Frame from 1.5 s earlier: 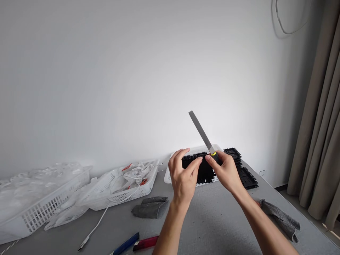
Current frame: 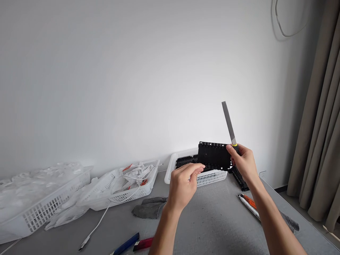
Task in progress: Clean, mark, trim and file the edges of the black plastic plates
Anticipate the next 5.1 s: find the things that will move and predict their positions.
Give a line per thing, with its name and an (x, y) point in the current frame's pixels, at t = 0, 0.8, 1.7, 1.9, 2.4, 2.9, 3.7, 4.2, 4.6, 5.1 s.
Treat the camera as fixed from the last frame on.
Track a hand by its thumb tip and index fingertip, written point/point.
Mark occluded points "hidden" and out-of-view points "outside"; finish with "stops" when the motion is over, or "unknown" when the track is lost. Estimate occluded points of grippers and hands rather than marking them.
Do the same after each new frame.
black plastic plate: (214, 157) (207, 168) (201, 160) (205, 166) (208, 171) (201, 164) (199, 163) (191, 161) (192, 161) (187, 160)
flat metal file with black and yellow handle: (233, 137) (220, 138) (224, 141) (228, 141) (221, 142) (203, 151) (201, 154) (203, 157) (205, 154) (205, 159)
left hand: (201, 168)/(208, 170) (199, 157)/(195, 148) (193, 157)/(184, 158) (198, 163)/(192, 154) (206, 161)/(202, 151) (199, 157)/(197, 152) (195, 156)/(192, 151) (190, 154)/(186, 150) (189, 155)/(185, 151) (185, 155)/(182, 152)
right hand: (227, 146)/(230, 155) (218, 153)/(221, 159) (220, 154)/(219, 152) (220, 154)/(220, 152) (219, 152)/(215, 155) (214, 157)/(213, 161) (216, 157)/(216, 168) (212, 160)/(222, 175) stops

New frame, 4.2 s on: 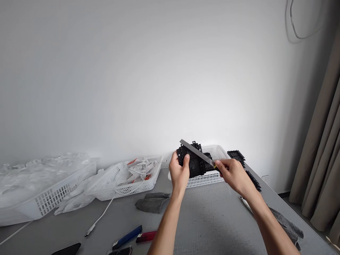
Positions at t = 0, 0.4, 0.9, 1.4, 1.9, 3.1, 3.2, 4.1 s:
black plastic plate: (192, 160) (193, 160) (188, 159) (187, 159) (207, 165) (203, 165) (207, 167) (211, 165)
flat metal file with black and yellow handle: (205, 157) (206, 154) (206, 159) (205, 160) (220, 144) (213, 147) (219, 145) (226, 142)
left hand: (191, 153)/(187, 149) (190, 154)/(187, 150) (186, 154)/(183, 151) (183, 154)/(179, 150) (205, 160)/(201, 154) (187, 155)/(189, 156) (193, 155)/(194, 154) (205, 158)/(202, 153)
right hand: (214, 161)/(222, 176) (216, 160)/(220, 174) (216, 161)/(221, 176) (215, 163)/(223, 178) (211, 158)/(216, 161) (213, 161)/(220, 168) (216, 158)/(222, 165) (222, 154)/(224, 156)

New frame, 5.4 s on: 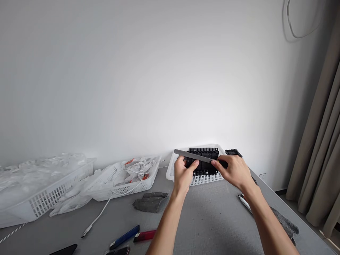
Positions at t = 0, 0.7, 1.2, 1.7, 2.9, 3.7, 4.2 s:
black plastic plate: (203, 161) (199, 160) (196, 159) (197, 160) stops
flat metal file with black and yellow handle: (201, 159) (205, 156) (214, 152) (213, 151) (219, 145) (215, 145) (203, 154)
left hand: (199, 159)/(195, 154) (197, 158)/(191, 152) (195, 158)/(189, 153) (195, 159)/(190, 153) (193, 152)/(191, 152) (200, 157)/(194, 150) (199, 157)/(194, 152)
right hand: (213, 161)/(218, 167) (218, 158)/(222, 167) (222, 157)/(226, 165) (224, 155)/(227, 164) (214, 156)/(219, 160) (217, 151)/(222, 165) (210, 157)/(217, 172)

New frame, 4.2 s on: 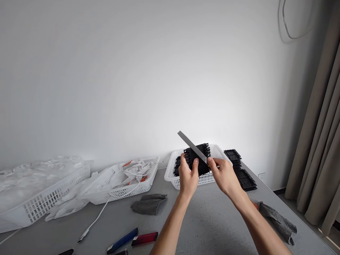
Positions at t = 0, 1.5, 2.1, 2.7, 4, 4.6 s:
black plastic plate: (198, 159) (202, 166) (207, 161) (207, 168) (197, 152) (196, 154)
flat metal file with black and yellow handle: (200, 154) (213, 152) (223, 146) (224, 145) (210, 159) (212, 160)
left hand: (196, 158)/(192, 153) (196, 165)/(194, 170) (200, 158)/(202, 150) (205, 171)/(199, 151) (188, 156)/(180, 145) (188, 156)/(179, 145)
right hand: (208, 158)/(215, 172) (212, 152)/(211, 165) (214, 155)/(217, 160) (213, 154)/(218, 156) (218, 162)/(231, 168) (220, 162)/(232, 169)

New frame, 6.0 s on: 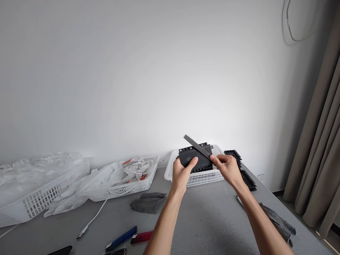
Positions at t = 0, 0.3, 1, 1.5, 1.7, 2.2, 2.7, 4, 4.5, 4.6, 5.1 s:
flat metal file with black and yellow handle: (205, 154) (204, 154) (207, 154) (220, 150) (218, 150) (209, 151) (211, 165) (225, 149) (223, 150) (223, 149) (218, 153)
left hand: (198, 157)/(195, 155) (196, 157)/(192, 155) (193, 157)/(189, 154) (200, 158)/(196, 155) (199, 158)/(195, 155) (192, 157)/(186, 150) (192, 162)/(187, 156) (197, 158)/(192, 158) (196, 158)/(192, 155) (199, 159)/(194, 154) (192, 155)/(190, 152)
right hand: (210, 157)/(219, 169) (210, 158)/(220, 170) (212, 156)/(222, 169) (208, 159)/(216, 161) (209, 158)/(215, 160) (216, 155)/(221, 165) (222, 165)/(237, 171) (209, 155)/(214, 155) (209, 156)/(215, 159) (209, 156)/(215, 159) (206, 158)/(208, 153)

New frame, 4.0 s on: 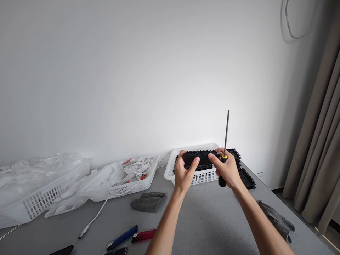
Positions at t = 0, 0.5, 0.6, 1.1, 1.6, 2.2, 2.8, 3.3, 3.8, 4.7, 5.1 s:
black plastic plate: (200, 159) (201, 160) (200, 161) (196, 153) (199, 157) (197, 157) (204, 159) (207, 162) (199, 157) (197, 158) (194, 157)
flat metal file with black and yellow handle: (225, 147) (223, 149) (224, 148) (219, 151) (218, 151) (217, 149) (223, 147) (225, 145) (212, 161) (214, 163) (219, 162)
left hand: (198, 157)/(193, 157) (197, 157)/(193, 154) (200, 158)/(195, 153) (193, 154)/(190, 151) (198, 156)/(188, 145) (189, 153)/(187, 154) (197, 155)/(194, 157) (203, 160)/(199, 155) (194, 157)/(189, 156) (192, 158)/(189, 157) (189, 156)/(185, 156)
right hand: (210, 154)/(215, 154) (210, 155)/(216, 158) (210, 155)/(216, 158) (206, 157)/(209, 151) (205, 165)/(208, 161) (213, 157)/(213, 156) (216, 151)/(219, 160) (218, 151)/(221, 159) (220, 163)/(234, 171) (223, 165)/(235, 174) (227, 163)/(240, 172)

